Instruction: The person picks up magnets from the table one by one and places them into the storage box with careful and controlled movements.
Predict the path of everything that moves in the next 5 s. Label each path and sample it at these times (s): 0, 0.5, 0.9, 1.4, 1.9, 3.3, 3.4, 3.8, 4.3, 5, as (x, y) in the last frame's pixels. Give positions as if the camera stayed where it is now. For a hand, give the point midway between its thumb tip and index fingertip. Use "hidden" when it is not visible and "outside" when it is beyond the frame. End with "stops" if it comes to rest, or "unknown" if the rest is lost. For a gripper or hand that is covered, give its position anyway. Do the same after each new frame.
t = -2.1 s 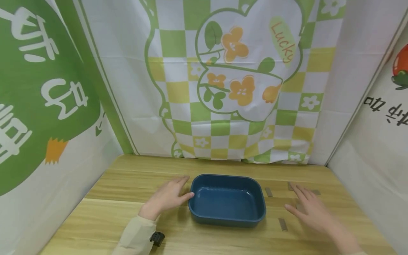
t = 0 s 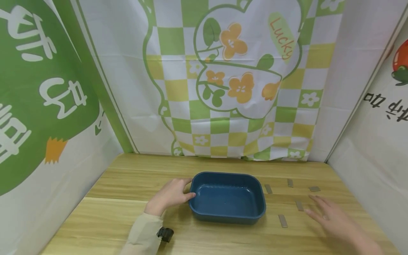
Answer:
right hand: (299, 200) (304, 201) (308, 200) (312, 203) (315, 205) (319, 215) stops

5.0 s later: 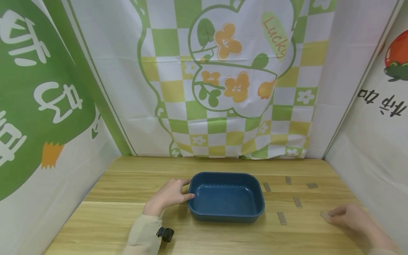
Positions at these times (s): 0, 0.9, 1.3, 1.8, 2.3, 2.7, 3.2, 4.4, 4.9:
small rectangular silver magnet: (325, 215) (325, 215) (325, 215) (323, 210) (322, 206) (319, 203) (317, 201) (306, 193) (302, 191)
right hand: (318, 214) (319, 215) (320, 217) (317, 211) (314, 206) (312, 204) (310, 201) (300, 194) (297, 191)

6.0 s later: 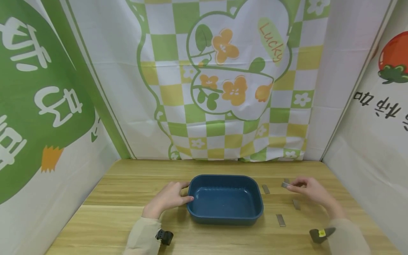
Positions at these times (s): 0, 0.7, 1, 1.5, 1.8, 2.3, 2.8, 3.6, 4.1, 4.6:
small rectangular silver magnet: (286, 185) (278, 184) (275, 183) (268, 182) (266, 181) (262, 179) (257, 179) (249, 178) (246, 178) (244, 178)
right hand: (281, 185) (273, 184) (270, 183) (264, 181) (261, 180) (257, 179) (253, 178) (245, 177) (242, 177) (240, 176)

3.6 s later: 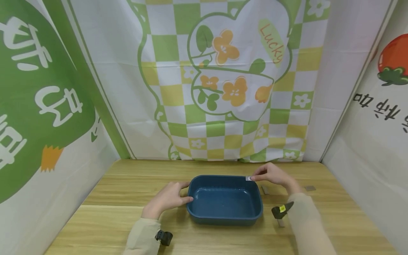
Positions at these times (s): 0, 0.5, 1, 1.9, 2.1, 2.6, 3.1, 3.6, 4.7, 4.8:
small rectangular silver magnet: (249, 178) (246, 178) (244, 178) (237, 180) (236, 180) (236, 182) (235, 185) (230, 200) stops
right hand: (245, 177) (242, 177) (240, 176) (233, 177) (232, 178) (233, 180) (233, 182) (233, 181) (239, 175) (239, 174)

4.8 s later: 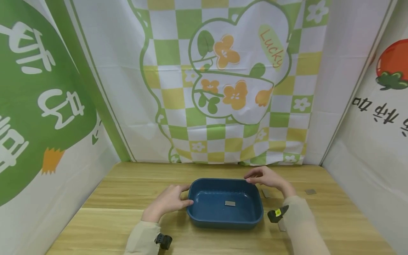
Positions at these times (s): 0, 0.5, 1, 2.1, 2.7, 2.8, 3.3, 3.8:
right hand: (240, 177) (244, 178) (250, 180) (262, 183) (271, 184) (273, 184) (280, 186) (287, 186)

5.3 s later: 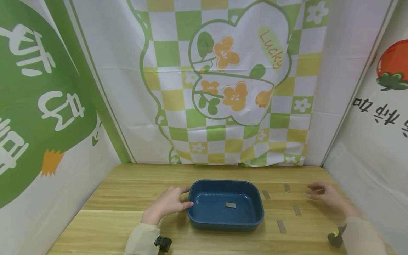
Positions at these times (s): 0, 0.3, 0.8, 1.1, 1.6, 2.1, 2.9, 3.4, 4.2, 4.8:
right hand: (300, 190) (301, 190) (304, 190) (305, 190) (305, 191) (305, 191) (304, 193) stops

